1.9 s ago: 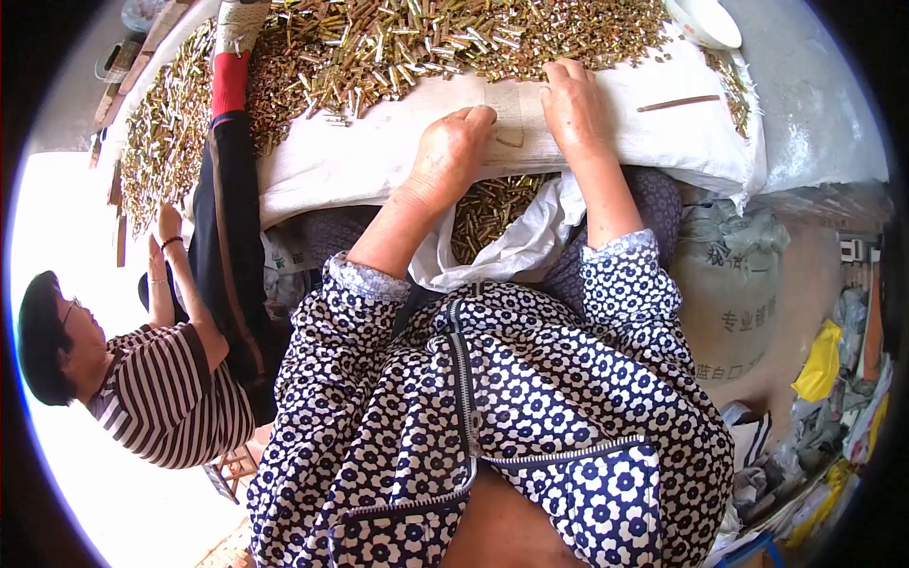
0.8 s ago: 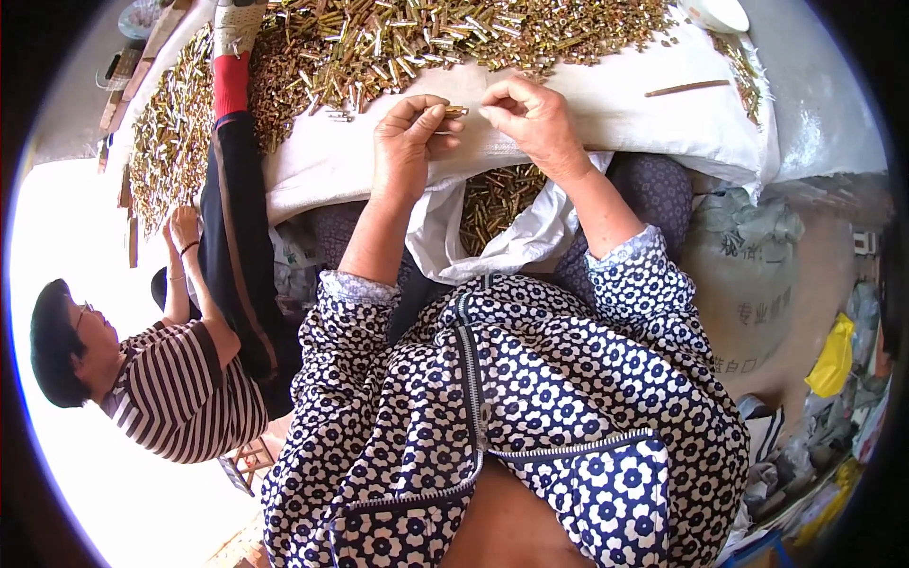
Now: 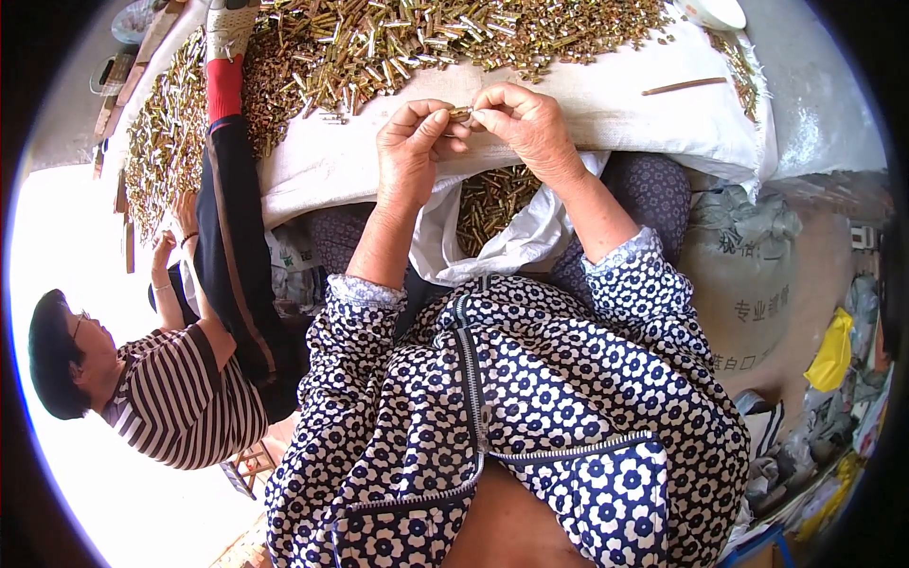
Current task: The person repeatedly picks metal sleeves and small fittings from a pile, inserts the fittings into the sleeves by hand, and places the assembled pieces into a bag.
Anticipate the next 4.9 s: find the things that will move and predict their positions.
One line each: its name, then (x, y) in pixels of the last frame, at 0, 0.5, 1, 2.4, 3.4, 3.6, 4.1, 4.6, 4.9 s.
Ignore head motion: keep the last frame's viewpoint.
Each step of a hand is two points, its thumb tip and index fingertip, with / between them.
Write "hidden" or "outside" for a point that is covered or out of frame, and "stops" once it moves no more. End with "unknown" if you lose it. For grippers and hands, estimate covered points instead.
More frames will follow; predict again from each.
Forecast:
brass metal sleeve: (459, 112) (462, 114) (483, 125) hidden hidden hidden hidden hidden hidden
left hand: (441, 113)/(446, 108) (447, 111)/(452, 108) (475, 118)/(474, 116) (443, 109)/(448, 105) (441, 109)/(446, 107) (454, 108)/(457, 109) (490, 126)/(490, 120) (437, 63)/(440, 58) (439, 65)/(444, 61)
right hand: (479, 114)/(475, 112) (480, 119)/(484, 116) (533, 87)/(529, 75) (481, 113)/(477, 108) (479, 115)/(475, 109) (487, 121)/(485, 116) (529, 86)/(523, 70) (540, 81)/(533, 74) (526, 83)/(518, 78)

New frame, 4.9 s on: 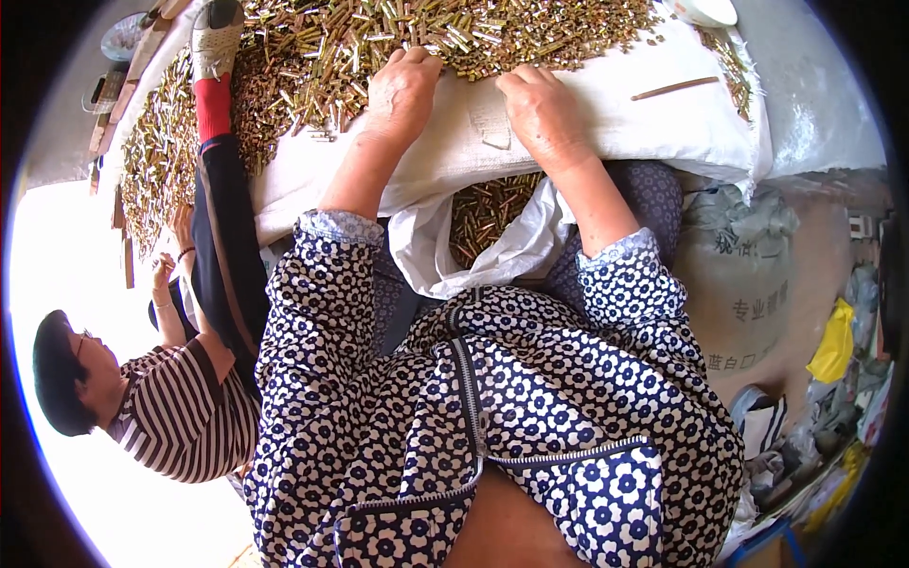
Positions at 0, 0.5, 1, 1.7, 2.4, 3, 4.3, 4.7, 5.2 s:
brass metal sleeve: hidden hidden hidden hidden (418, 82) (437, 119) hidden (500, 232) hidden
left hand: (424, 78)/(429, 74) (436, 130)/(436, 117) (441, 135)/(440, 127) (472, 135)/(474, 130) (404, 74)/(409, 70) (431, 133)/(431, 125) (469, 143)/(475, 133) (457, 141)/(453, 134) (422, 67)/(429, 59)
right hand: (512, 91)/(504, 87) (472, 125)/(465, 118) (463, 132)/(461, 125) (499, 129)/(492, 121) (530, 86)/(524, 84) (476, 122)/(477, 115) (508, 103)/(502, 90) (522, 91)/(519, 68) (520, 85)/(513, 77)

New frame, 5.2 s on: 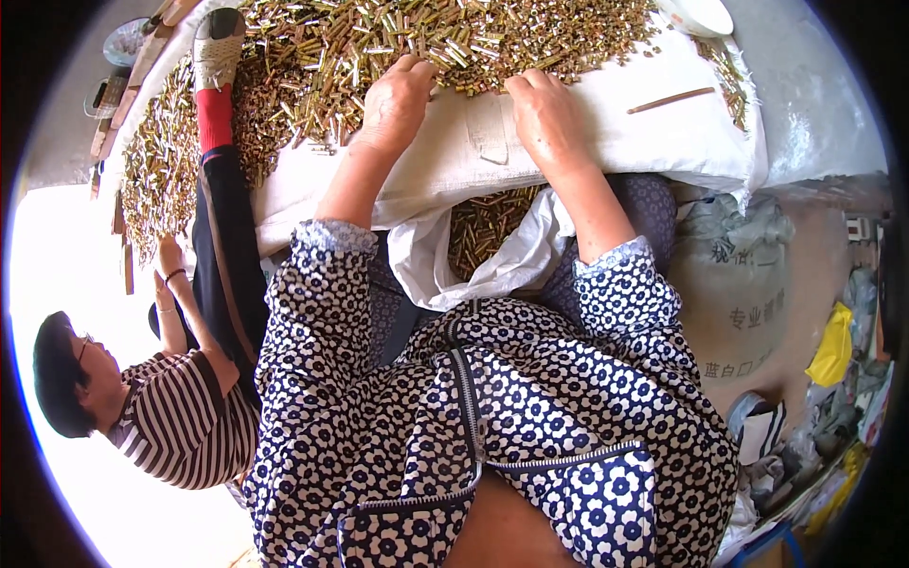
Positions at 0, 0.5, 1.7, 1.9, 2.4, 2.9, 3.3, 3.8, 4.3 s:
brass metal sleeve: hidden (428, 126) (454, 138) hidden hidden hidden hidden hidden hidden
brass metal sleeve: hidden hidden hidden hidden hidden hidden (414, 99) (446, 132) (444, 132)
small metal fitting: hidden hidden hidden hidden hidden hidden (482, 124) (460, 135) (458, 136)
left hand: (425, 79)/(432, 72) (424, 133)/(423, 124) (446, 140)/(447, 134) (466, 148)/(467, 141) (432, 102)/(435, 99) (423, 82)/(432, 75) (418, 96)/(416, 85) (428, 129)/(433, 124) (425, 129)/(430, 122)
right hand: (521, 98)/(514, 89) (510, 109)/(508, 105) (468, 140)/(467, 130) (487, 147)/(482, 143) (521, 109)/(512, 96) (517, 107)/(517, 108) (488, 125)/(482, 116) (468, 136)/(463, 128) (463, 136)/(462, 131)

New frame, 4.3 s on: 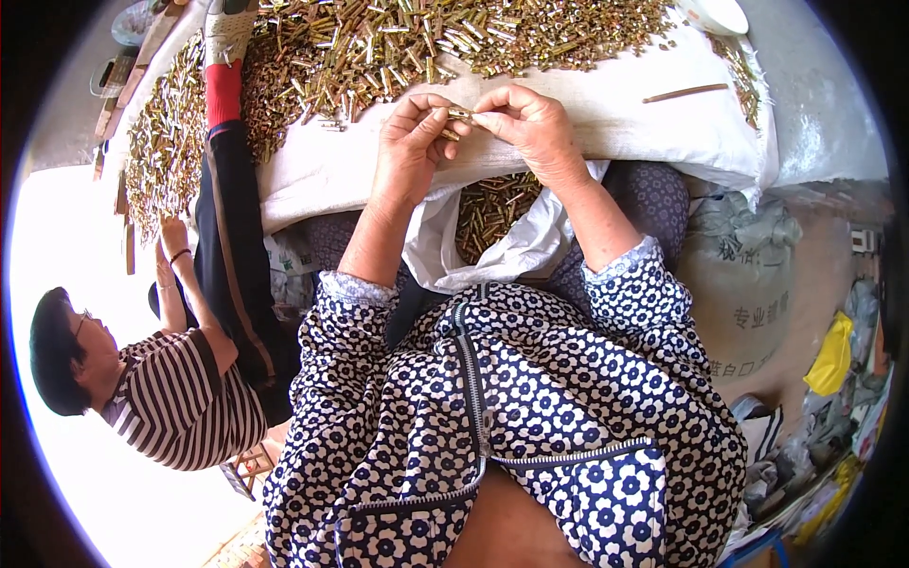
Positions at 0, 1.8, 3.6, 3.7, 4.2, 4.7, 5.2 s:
brass metal sleeve: (450, 135) (451, 110) hidden hidden hidden hidden hidden
brass metal sleeve: hidden hidden (448, 73) (447, 75) (456, 104) (457, 116) (464, 116)
small metal fitting: hidden hidden hidden hidden (528, 78) (480, 111) (477, 113)
left hand: (440, 110)/(445, 102) (445, 104)/(445, 100) (439, 75)/(444, 69) (438, 75)/(443, 70) (450, 111)/(449, 101) (455, 124)/(451, 118) (456, 123)/(453, 119)
right hand: (479, 118)/(477, 113) (508, 104)/(504, 99) (522, 87)/(516, 78) (522, 86)/(518, 80) (537, 79)/(538, 75) (484, 115)/(483, 108) (482, 115)/(480, 110)

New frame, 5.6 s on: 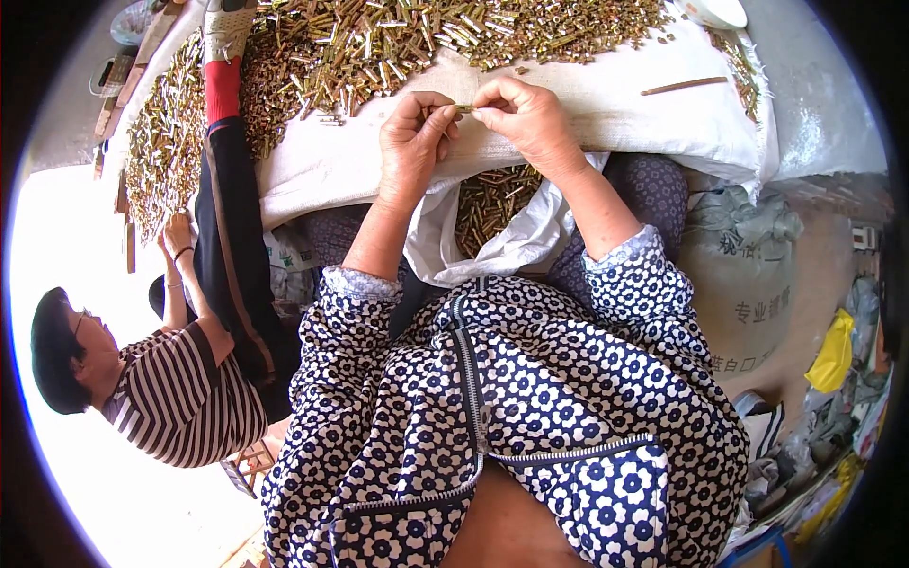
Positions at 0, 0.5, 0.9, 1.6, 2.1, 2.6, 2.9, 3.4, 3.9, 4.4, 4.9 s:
brass metal sleeve: hidden hidden hidden (426, 97) (452, 106) (454, 105) hidden hidden hidden hidden hidden
small metal fitting: hidden hidden hidden (482, 97) (467, 112) (467, 108) hidden hidden hidden hidden hidden
brass metal sleeve: hidden hidden hidden hidden hidden hidden hidden hidden (423, 82) (443, 98) (456, 111)
left hand: (452, 109)/(450, 107) (479, 120)/(486, 113) (368, 68)/(369, 66) (436, 96)/(435, 90) (437, 95)/(436, 99) (437, 96)/(433, 98) (463, 107)/(455, 108) (489, 130)/(479, 121) (416, 82)/(418, 69) (439, 105)/(436, 93) (449, 121)/(446, 114)
right hand: (477, 114)/(477, 109) (523, 85)/(512, 66) (522, 83)/(513, 72) (493, 100)/(490, 92) (471, 118)/(470, 110) (473, 114)/(473, 106) (485, 120)/(485, 114) (551, 74)/(551, 56) (541, 75)/(534, 59) (506, 90)/(507, 83) (478, 107)/(475, 100)

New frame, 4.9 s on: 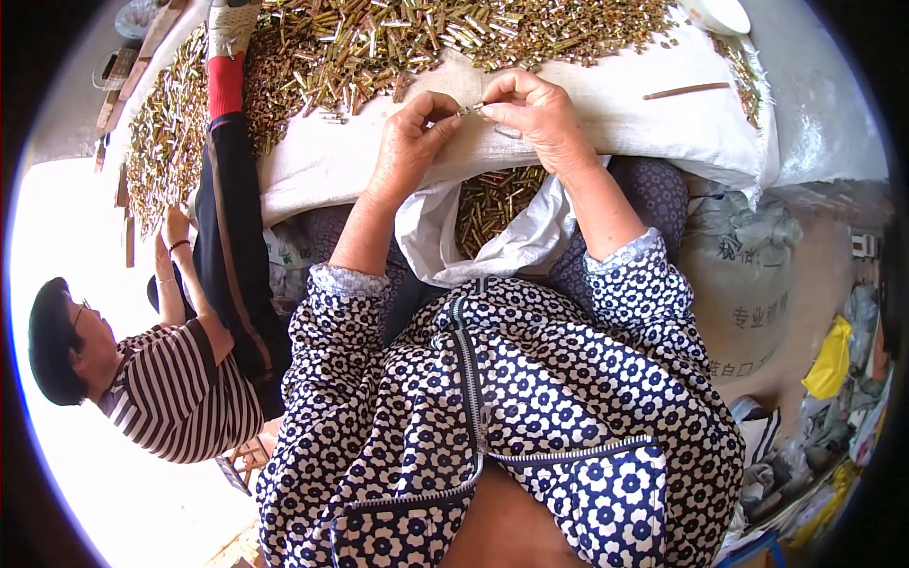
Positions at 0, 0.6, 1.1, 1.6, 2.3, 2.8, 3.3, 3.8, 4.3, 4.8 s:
brass metal sleeve: hidden hidden hidden hidden (426, 95) (457, 109) (461, 107) hidden hidden hidden
left hand: (457, 121)/(455, 113) (463, 117)/(458, 111) (481, 120)/(486, 111) (457, 110)/(461, 106) (430, 94)/(429, 85) (439, 103)/(443, 100) (440, 102)/(445, 100) (484, 115)/(481, 108) (501, 153)/(498, 131) (414, 66)/(416, 58)
right hand: (487, 108)/(484, 101) (485, 106)/(483, 102) (502, 122)/(495, 114) (536, 84)/(532, 72) (523, 90)/(520, 83) (482, 113)/(479, 106) (480, 110)/(478, 105) (501, 118)/(501, 110) (541, 83)/(538, 60) (538, 80)/(533, 77)

